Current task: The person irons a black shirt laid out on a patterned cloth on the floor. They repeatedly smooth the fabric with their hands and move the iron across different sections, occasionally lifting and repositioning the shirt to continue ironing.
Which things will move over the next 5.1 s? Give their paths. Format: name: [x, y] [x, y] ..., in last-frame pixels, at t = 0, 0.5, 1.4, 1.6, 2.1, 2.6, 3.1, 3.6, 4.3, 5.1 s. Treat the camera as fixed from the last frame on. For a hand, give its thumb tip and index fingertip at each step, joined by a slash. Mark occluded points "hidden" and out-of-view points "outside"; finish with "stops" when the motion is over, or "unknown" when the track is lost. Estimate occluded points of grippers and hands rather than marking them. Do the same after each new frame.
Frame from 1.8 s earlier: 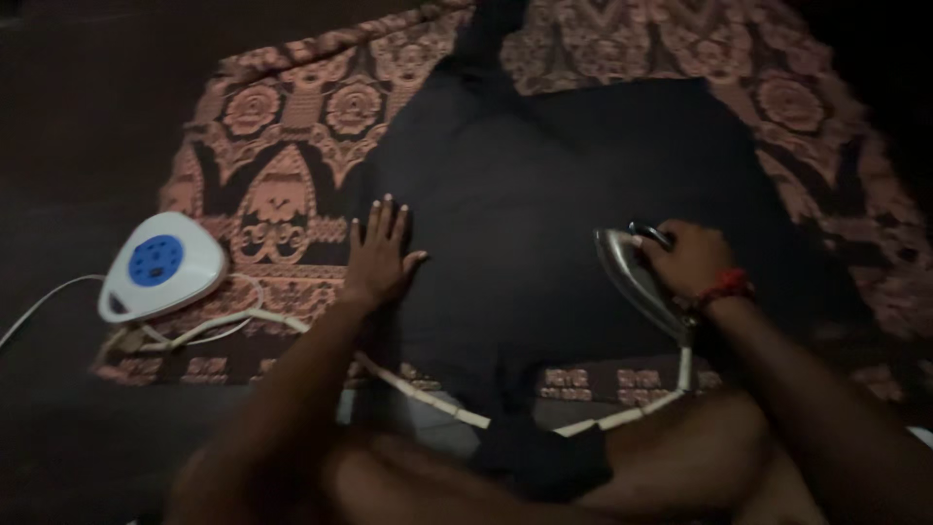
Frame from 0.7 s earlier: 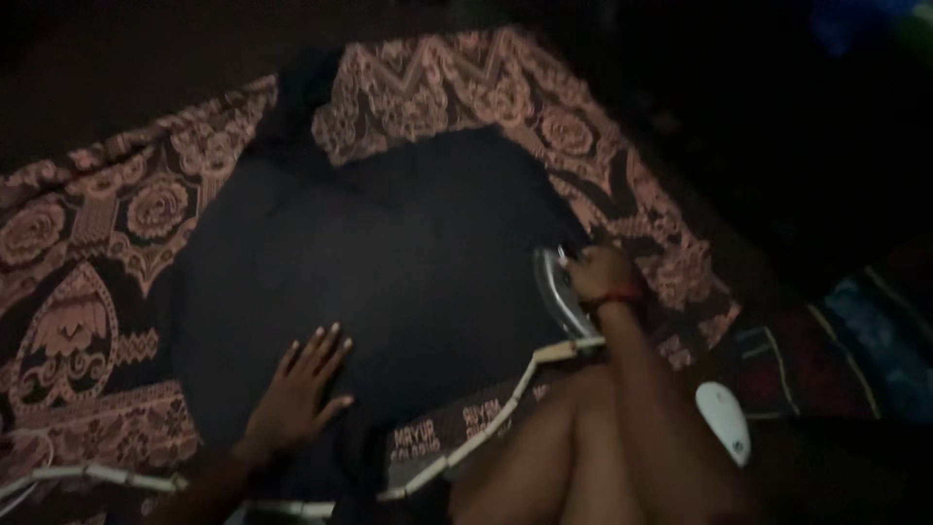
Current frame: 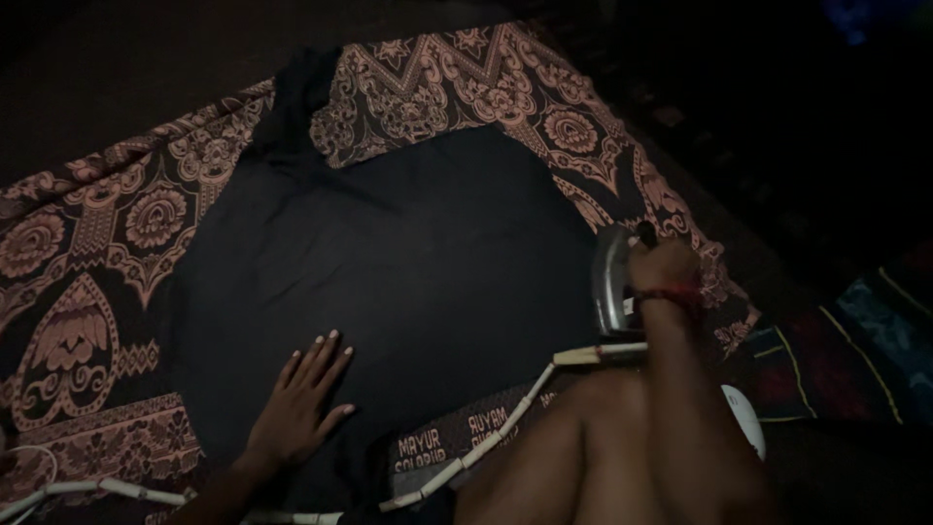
metal clothes iron: [618, 280] [646, 287] hidden hidden hidden hidden hidden hidden [649, 320] [649, 320]
black shirt: [379, 280] [386, 279] [385, 296] [373, 315] [384, 324] [381, 310] [367, 321] [356, 320] [382, 303] [395, 291]
left hand: [354, 403]/[347, 346] [350, 399]/[339, 343] [266, 395]/[263, 399] [328, 413]/[308, 412] [351, 471]/[343, 472] [342, 517]/[324, 512] outside outside [326, 426]/[300, 402] [332, 422]/[313, 400]
right hand: [638, 242]/[655, 246] [662, 248]/[690, 245] outside outside outside [397, 482]/[407, 500] [369, 522]/[423, 519] [353, 517]/[361, 523] [439, 329]/[466, 298] [551, 257]/[540, 269]

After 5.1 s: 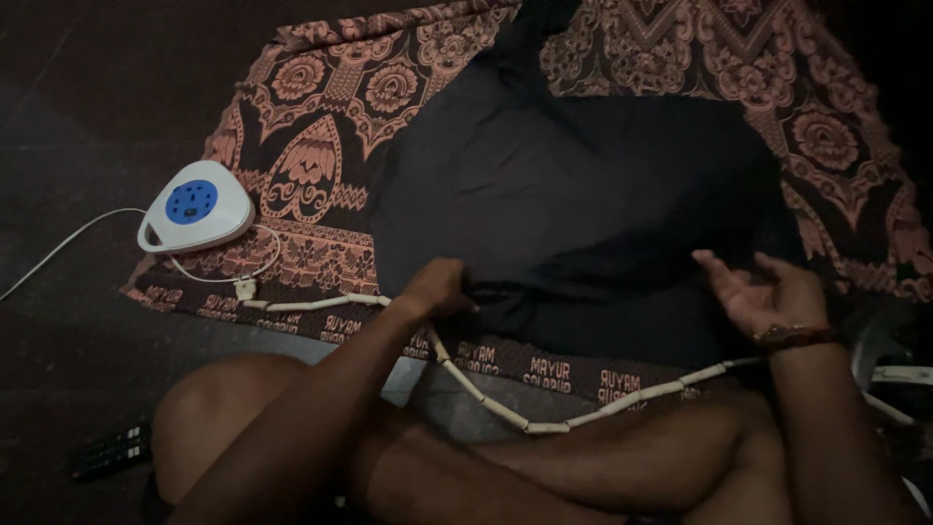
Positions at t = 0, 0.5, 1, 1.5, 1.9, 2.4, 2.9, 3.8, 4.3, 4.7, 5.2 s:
black shirt: [576, 219] [559, 212] [557, 215] [571, 209] [582, 217] [582, 218] [588, 223] [560, 211] [547, 218] [569, 220] [594, 213]
left hand: [476, 307]/[464, 282] [477, 288]/[466, 268] [478, 285]/[478, 266] [481, 286]/[473, 275] [483, 284]/[472, 295] [470, 265]/[460, 257] [461, 255]/[451, 255] [453, 255]/[442, 255] [460, 260]/[447, 254] [465, 258]/[451, 251] [455, 262]/[436, 263]
right hand: [762, 248]/[731, 258] [688, 273]/[733, 234] [680, 245]/[685, 236] [657, 240]/[658, 225] [819, 224]/[807, 218] [702, 221]/[731, 185] [532, 316]/[537, 329] [655, 216]/[661, 217] [672, 197]/[689, 156] [685, 140]/[717, 96] [561, 309]/[563, 318]

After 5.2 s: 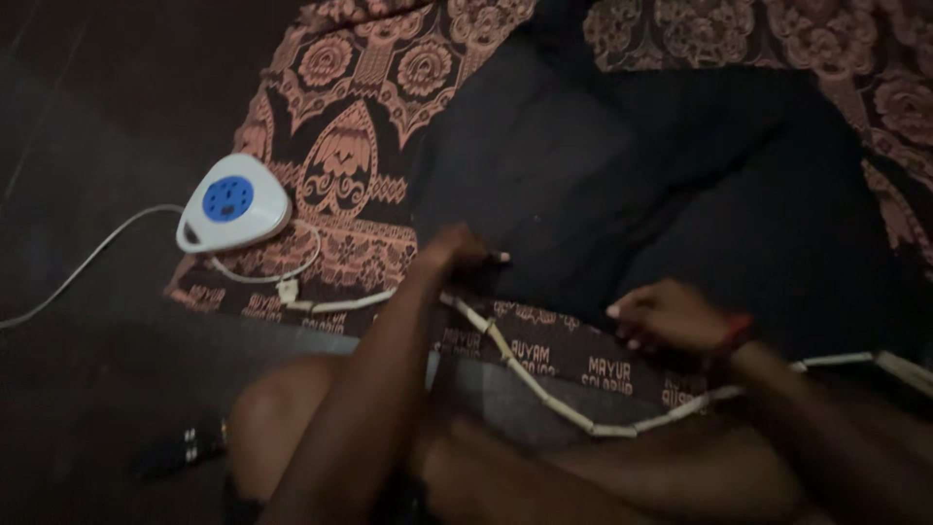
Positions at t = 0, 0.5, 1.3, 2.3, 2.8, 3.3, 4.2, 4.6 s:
black shirt: [649, 204] [656, 212] [648, 203] [628, 204] [660, 216] [652, 218] [636, 198] [645, 208]
left hand: [495, 256]/[474, 257] [483, 239]/[471, 241] [494, 241]/[472, 243] [495, 231]/[480, 219] [471, 259]/[456, 255] [467, 254]/[446, 252] [599, 309]/[589, 271] [604, 303]/[590, 289]
right hand: [613, 309]/[613, 317] [609, 308]/[610, 314] [669, 226]/[682, 209] [752, 159]/[790, 123] [606, 307]/[621, 308] [603, 311]/[614, 313] [608, 260]/[613, 268] [609, 249]/[626, 260]

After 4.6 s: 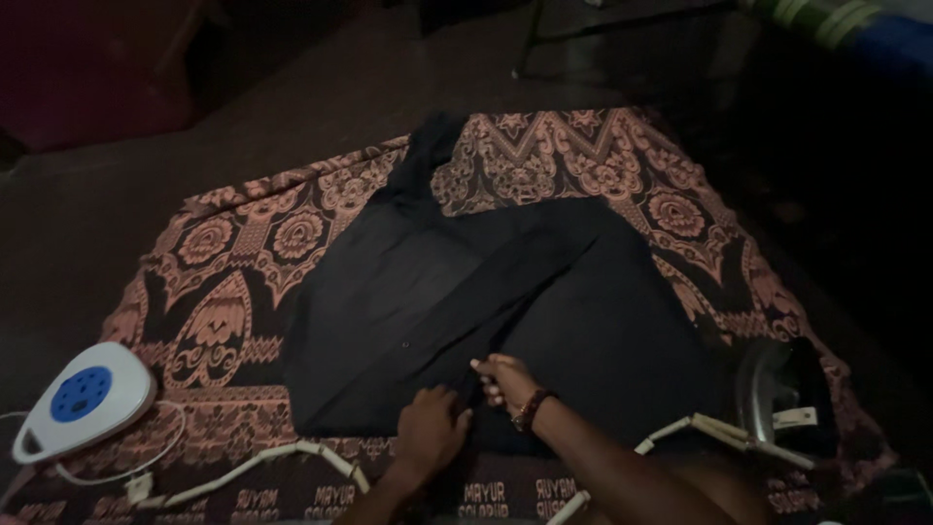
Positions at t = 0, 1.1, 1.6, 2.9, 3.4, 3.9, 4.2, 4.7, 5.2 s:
metal clothes iron: [784, 400] [784, 400] [784, 400] [758, 367] [605, 323] [416, 428] [411, 406] [392, 429] [392, 411]
black shirt: [488, 321] [486, 329] [484, 335] [476, 329] [506, 330] [496, 330] [485, 325] [498, 326] [502, 310]
left hand: [469, 414]/[457, 403] [463, 426]/[470, 393] [477, 424]/[478, 411] [439, 407]/[435, 391] [376, 380]/[358, 369] [366, 371]/[355, 376] [358, 371]/[350, 369] [342, 397]/[328, 392] [331, 414]/[319, 413]
right hand: [472, 361]/[488, 368] [593, 272]/[582, 253] [595, 266]/[589, 251] [766, 329]/[795, 320] [631, 291]/[638, 275] [432, 400]/[418, 381] [419, 383]/[419, 357] [389, 403]/[388, 377] [387, 393]/[391, 369]

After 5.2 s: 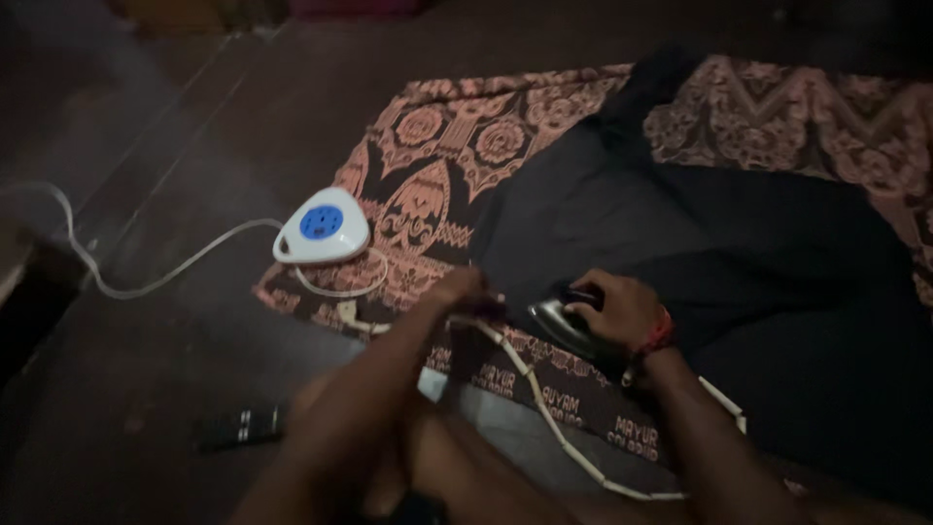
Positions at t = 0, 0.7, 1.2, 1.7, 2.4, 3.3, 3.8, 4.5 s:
metal clothes iron: [577, 324] [548, 312] [543, 313] [543, 309] [606, 311] [618, 319] [690, 325] [708, 335]
black shirt: [692, 277] [678, 271] [673, 268] [689, 279] [691, 268] [691, 273] [668, 276] [685, 283]
left hand: [493, 311]/[481, 305] [492, 304]/[480, 295] [487, 299]/[480, 292] [488, 295]/[483, 288] [486, 286]/[482, 277] [535, 344]/[535, 335] [546, 339]/[533, 332] [601, 329]/[582, 289]
right hand: [567, 309]/[576, 289] [560, 296]/[568, 278] [549, 302]/[553, 285] [540, 294]/[550, 276] [607, 293]/[615, 275] [618, 298]/[631, 285] [699, 293]/[712, 279] [697, 307]/[707, 293]

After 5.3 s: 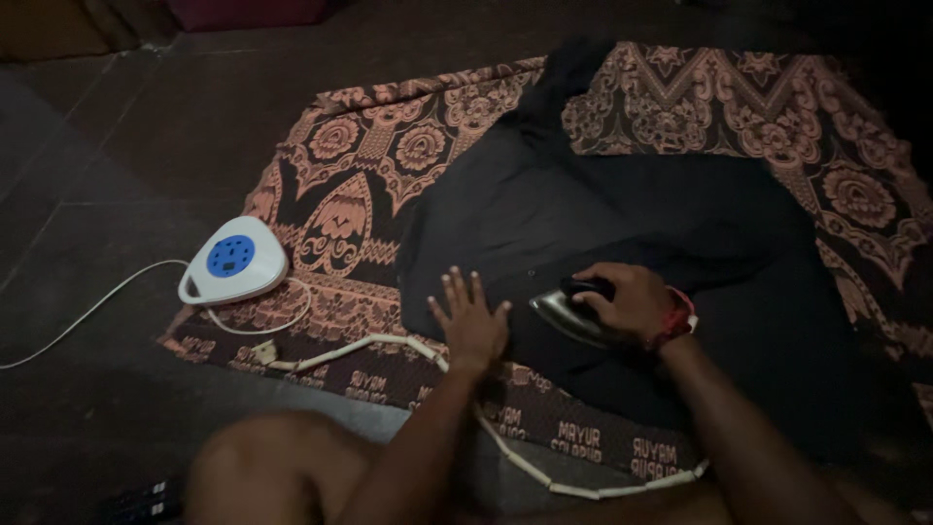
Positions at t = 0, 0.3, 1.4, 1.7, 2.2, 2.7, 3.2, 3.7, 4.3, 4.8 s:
metal clothes iron: [580, 312] [553, 311] [530, 310] [611, 311] [631, 307] [610, 294] [650, 288] [665, 281] [676, 283] [676, 283]
black shirt: [612, 255] [612, 259] [623, 263] [623, 263] [611, 258] [610, 263] [614, 270] [612, 273] [593, 266] [584, 261]
left hand: [507, 301]/[471, 273] [454, 295]/[415, 274] [436, 297]/[408, 274] [440, 294]/[414, 262] [579, 332]/[533, 271] [566, 317]/[526, 270] [566, 321]/[528, 275] [566, 318]/[528, 275] [553, 292]/[536, 268] [560, 298]/[542, 274]
right hand: [578, 296]/[578, 278] [552, 296]/[552, 277] [526, 285]/[533, 269] [613, 286]/[622, 269] [636, 285]/[645, 269] [610, 273]/[615, 256] [651, 256]/[660, 244] [663, 248]/[674, 234] [762, 259]/[801, 248] [758, 249]/[768, 232]

